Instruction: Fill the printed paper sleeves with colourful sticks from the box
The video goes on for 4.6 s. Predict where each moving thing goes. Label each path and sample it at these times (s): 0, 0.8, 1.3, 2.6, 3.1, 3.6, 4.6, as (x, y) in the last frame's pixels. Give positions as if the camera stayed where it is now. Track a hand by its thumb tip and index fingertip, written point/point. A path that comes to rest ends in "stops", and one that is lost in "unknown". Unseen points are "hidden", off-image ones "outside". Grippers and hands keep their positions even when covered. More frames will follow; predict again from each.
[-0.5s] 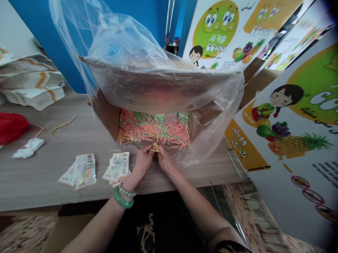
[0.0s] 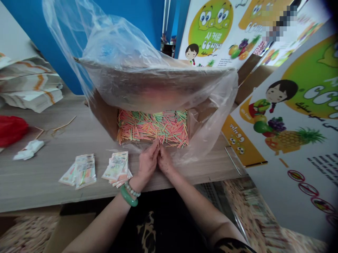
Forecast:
printed paper sleeve: (119, 164) (119, 164) (119, 164) (134, 159) (139, 167) (136, 169) (127, 162)
bunch of colourful sticks: (160, 143) (163, 151) (160, 156) (155, 158) (147, 150) (144, 155) hidden
left hand: (158, 148)/(160, 141) (146, 163)/(152, 163) (110, 165)/(110, 166) (140, 157)/(134, 164) (145, 164)/(140, 168) (144, 163)/(140, 168) (129, 161)/(135, 164)
right hand: (155, 150)/(152, 148) (165, 151)/(164, 151) (161, 155)/(160, 157) (151, 148)/(151, 149) (151, 136)/(150, 139) (148, 145)/(147, 149) (135, 161)/(138, 164)

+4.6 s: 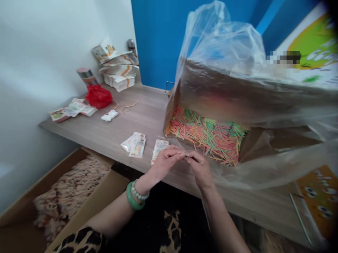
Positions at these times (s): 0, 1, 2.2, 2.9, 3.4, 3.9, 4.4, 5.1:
printed paper sleeve: (183, 155) (139, 143) (138, 142) stops
printed paper sleeve: (160, 149) (160, 149) (160, 149) (159, 153) (180, 155) (187, 159) (182, 156) (210, 154)
bunch of colourful sticks: hidden hidden hidden hidden hidden hidden (221, 143) (207, 148)
left hand: (185, 154)/(186, 159) (129, 142)/(130, 141) (131, 138)/(128, 129) (138, 143)/(133, 134) (187, 158)/(183, 156) (192, 160)/(190, 161) (189, 159)/(185, 158) (211, 157)/(211, 156)
right hand: (184, 156)/(185, 160) (140, 155)/(140, 152) (141, 158)/(142, 155) (167, 154)/(164, 156) (208, 154)/(202, 152) (228, 138)/(225, 134) (222, 139)/(219, 141) (202, 149)/(202, 149)

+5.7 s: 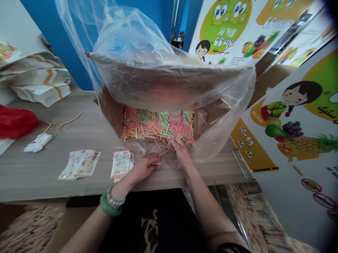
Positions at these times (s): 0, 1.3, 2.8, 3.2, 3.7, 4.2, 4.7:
printed paper sleeve: (157, 165) (155, 177) (165, 149) (143, 153) (149, 154) (148, 160) (147, 162)
left hand: (157, 166)/(161, 168) (150, 178)/(154, 180) (168, 152)/(171, 153) (150, 151)/(148, 149) (149, 147)/(148, 151) (154, 156)/(149, 159) (149, 159)/(143, 166)

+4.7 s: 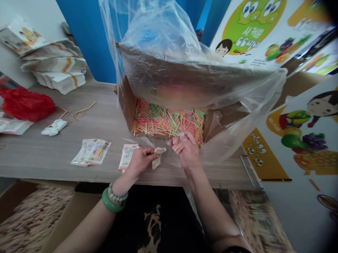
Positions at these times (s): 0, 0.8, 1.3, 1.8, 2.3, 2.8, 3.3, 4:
printed paper sleeve: (157, 157) (159, 162) (154, 154) (143, 156) (99, 149) (102, 152) stops
printed paper sleeve: (128, 155) (128, 155) (128, 155) (128, 155) (128, 155) (138, 154) (141, 150) (136, 151)
bunch of colourful sticks: (178, 148) (162, 149) hidden hidden hidden hidden hidden hidden
left hand: (159, 155)/(152, 160) (163, 158)/(154, 162) (157, 149)/(159, 150) (141, 150)/(144, 151) (100, 144)/(97, 139) (141, 156)/(140, 152) (145, 147)/(144, 145) (138, 148)/(133, 151)
right hand: (181, 134)/(179, 138) (169, 135)/(167, 139) (157, 150)/(154, 144) (149, 154)/(151, 157) (136, 155)/(137, 154) (139, 157)/(141, 158) (147, 127)/(152, 125) (153, 125)/(154, 124)

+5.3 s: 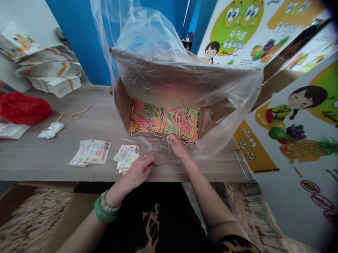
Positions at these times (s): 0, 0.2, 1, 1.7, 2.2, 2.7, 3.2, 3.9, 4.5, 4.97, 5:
printed paper sleeve: (157, 164) (158, 170) (157, 173) (157, 161) (166, 155) (166, 162) (149, 155) (168, 154) (152, 154) (151, 160) (150, 160)
bunch of colourful sticks: (169, 141) hidden hidden (162, 146) (163, 148) (164, 150) (164, 152) (165, 151) (167, 150) hidden hidden
left hand: (153, 163)/(155, 167) (155, 169)/(158, 172) (154, 171)/(158, 172) (156, 163)/(156, 167) (162, 153)/(166, 151) (163, 156)/(165, 158) (152, 152)/(151, 150) (161, 156)/(166, 156) (157, 150)/(154, 149) unknown
right hand: (168, 141)/(164, 142) (166, 148)/(163, 148) unknown

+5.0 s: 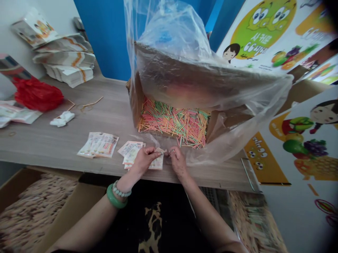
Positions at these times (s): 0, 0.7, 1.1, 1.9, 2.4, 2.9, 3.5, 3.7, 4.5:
printed paper sleeve: (157, 159) (165, 161) (163, 161) (160, 163) (160, 163) (159, 158) (153, 161) (124, 157) (102, 145)
right hand: (170, 151)/(168, 153) (173, 150)/(171, 151) (174, 149)/(172, 151) (180, 137)/(178, 140) (173, 139)/(173, 141) (162, 149)/(160, 149) (156, 160)/(157, 166) (141, 161)/(140, 163) (140, 150)/(142, 151)

